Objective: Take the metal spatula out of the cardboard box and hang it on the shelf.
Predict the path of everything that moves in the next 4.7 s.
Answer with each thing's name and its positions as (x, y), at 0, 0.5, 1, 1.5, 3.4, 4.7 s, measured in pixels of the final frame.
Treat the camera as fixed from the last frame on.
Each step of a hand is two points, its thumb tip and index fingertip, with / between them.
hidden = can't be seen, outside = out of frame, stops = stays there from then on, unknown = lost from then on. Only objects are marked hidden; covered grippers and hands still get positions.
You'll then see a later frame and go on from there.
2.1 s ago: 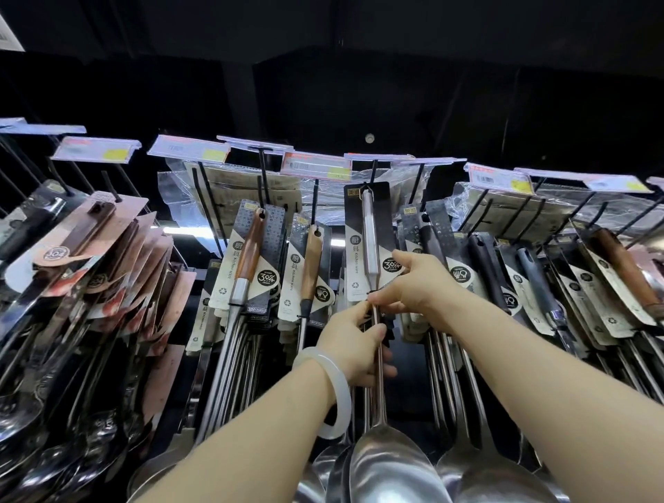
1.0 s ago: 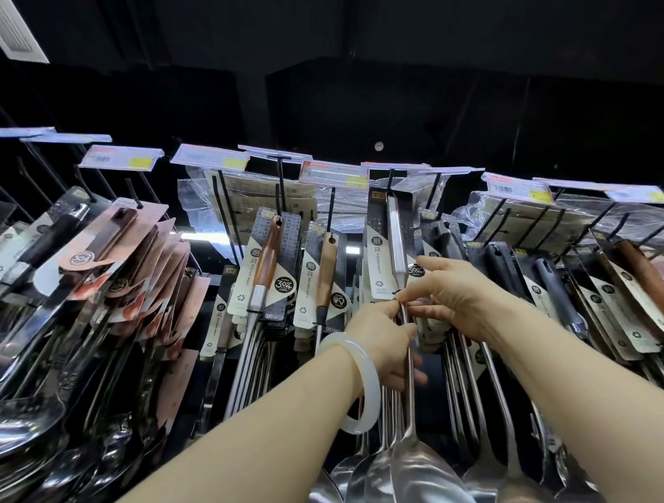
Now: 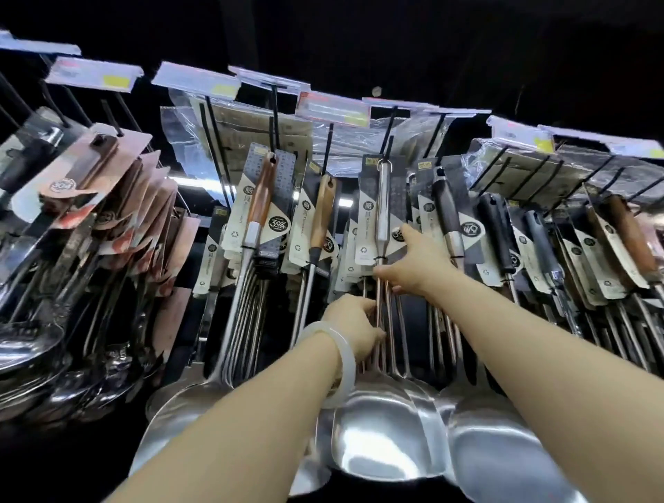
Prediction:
left hand: (386, 330)/(386, 314) (393, 328)/(378, 293) outside unknown
right hand: (372, 267)/(396, 221) (411, 300)/(416, 269) outside unknown

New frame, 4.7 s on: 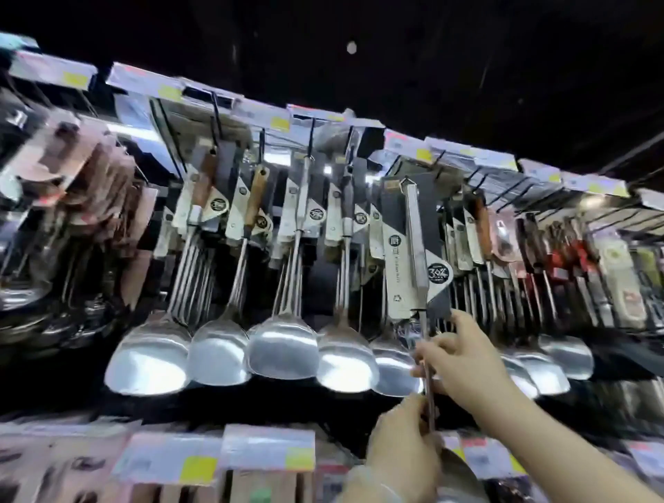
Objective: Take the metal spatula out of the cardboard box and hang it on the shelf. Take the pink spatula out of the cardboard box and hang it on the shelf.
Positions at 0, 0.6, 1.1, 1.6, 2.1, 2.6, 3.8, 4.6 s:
steel spatula with card label: (426, 358) (296, 280) (297, 274) (299, 275) (298, 262) stops
left hand: (436, 431)/(448, 411) (297, 306)/(305, 280) (292, 299)/(307, 284) (292, 321)/(295, 292) (436, 346)/(413, 280) outside unknown
right hand: (416, 343)/(436, 306) (300, 245)/(312, 222) (298, 244)/(301, 238) (289, 267)/(316, 237) (426, 295)/(432, 285) outside unknown

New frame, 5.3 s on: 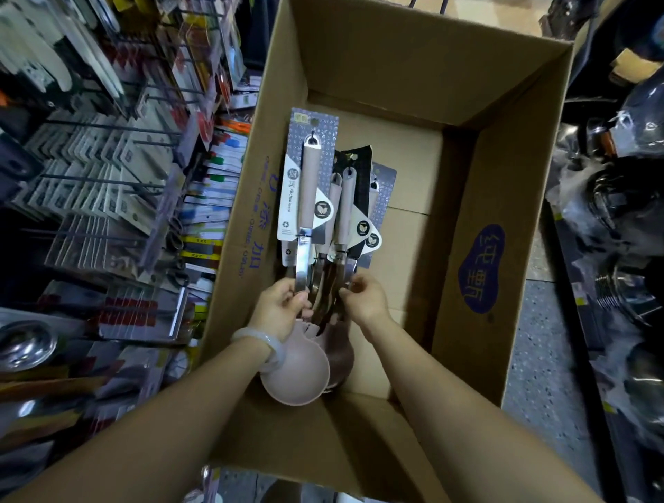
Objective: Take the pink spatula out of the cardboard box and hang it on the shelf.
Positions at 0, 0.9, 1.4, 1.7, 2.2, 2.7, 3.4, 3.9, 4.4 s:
pink ladle-shaped spatula with card label: (303, 264) (316, 239) outside hidden hidden hidden hidden hidden hidden
pink ladle-shaped spatula with card label: (339, 275) (380, 228) (354, 280) hidden hidden hidden hidden hidden hidden
left hand: (303, 292)/(310, 293) (321, 267)/(321, 245) (290, 485)/outside unknown
right hand: (343, 291)/(340, 289) (379, 251)/(370, 232) (367, 406)/(356, 420) unknown

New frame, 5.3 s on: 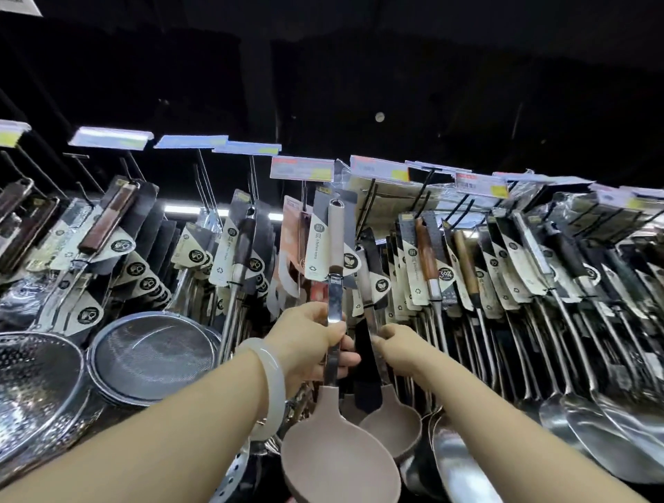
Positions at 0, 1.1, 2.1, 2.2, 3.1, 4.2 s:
pink ladle-shaped spatula with card label: (333, 344) (388, 315) (371, 335) (369, 336) (363, 339) hidden
pink ladle-shaped spatula with card label: (377, 340) (356, 352) hidden hidden hidden hidden
left hand: (344, 322)/(354, 321) (393, 299)/(400, 298) (374, 341)/(370, 336) (369, 349)/(354, 313) (394, 351)/(374, 304) unknown
right hand: (372, 334)/(370, 341) (411, 413)/(391, 376) (401, 434)/(371, 401) (401, 432)/(370, 404) (380, 416)/(380, 377) unknown

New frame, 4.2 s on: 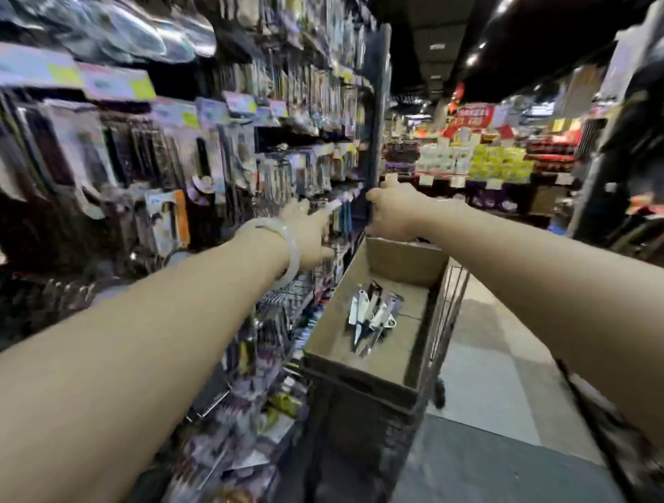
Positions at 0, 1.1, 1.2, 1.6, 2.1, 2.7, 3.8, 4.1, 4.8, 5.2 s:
pink ladle-shaped spatula with card label: hidden (375, 331) (376, 334) (380, 311) (362, 313) (349, 318) (305, 228) (257, 203) hidden hidden
pink ladle-shaped spatula with card label: hidden hidden hidden hidden (375, 316) (377, 338) (336, 223) (292, 190) outside hidden
left hand: (337, 247)/(326, 209) (356, 333)/(356, 335) (357, 335)/(356, 337) (370, 312)/(370, 314) (363, 310)/(364, 310) (349, 315)/(349, 315) (305, 232)/(307, 228) (258, 208)/(263, 202) unknown
right hand: (361, 226)/(370, 209) (365, 338)/(366, 338) (367, 343)/(368, 342) (383, 319)/(382, 315) (362, 328)/(362, 322) (372, 349)/(372, 341) (335, 231)/(335, 218) (290, 205)/(289, 183) outside unknown

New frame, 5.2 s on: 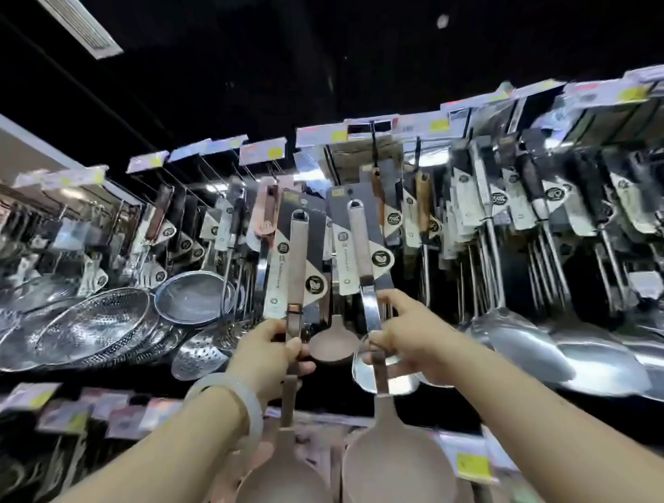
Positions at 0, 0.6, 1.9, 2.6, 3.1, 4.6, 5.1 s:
pink ladle-shaped spatula with card label: (292, 353) (268, 287) (280, 282) (317, 271) (317, 280) (322, 286) hidden
pink ladle-shaped spatula with card label: (376, 342) (320, 261) (325, 282) hidden hidden hidden hidden
left hand: (297, 341)/(303, 337) (278, 265)/(278, 249) (290, 265)/(296, 254) (331, 245)/(336, 238) (329, 261)/(327, 260) (517, 310)/(495, 266) unknown
right hand: (376, 341)/(359, 308) (326, 257)/(312, 236) (325, 264)/(328, 267) (309, 337)/(323, 280) (303, 349)/(318, 300) (510, 350)/(520, 315) unknown

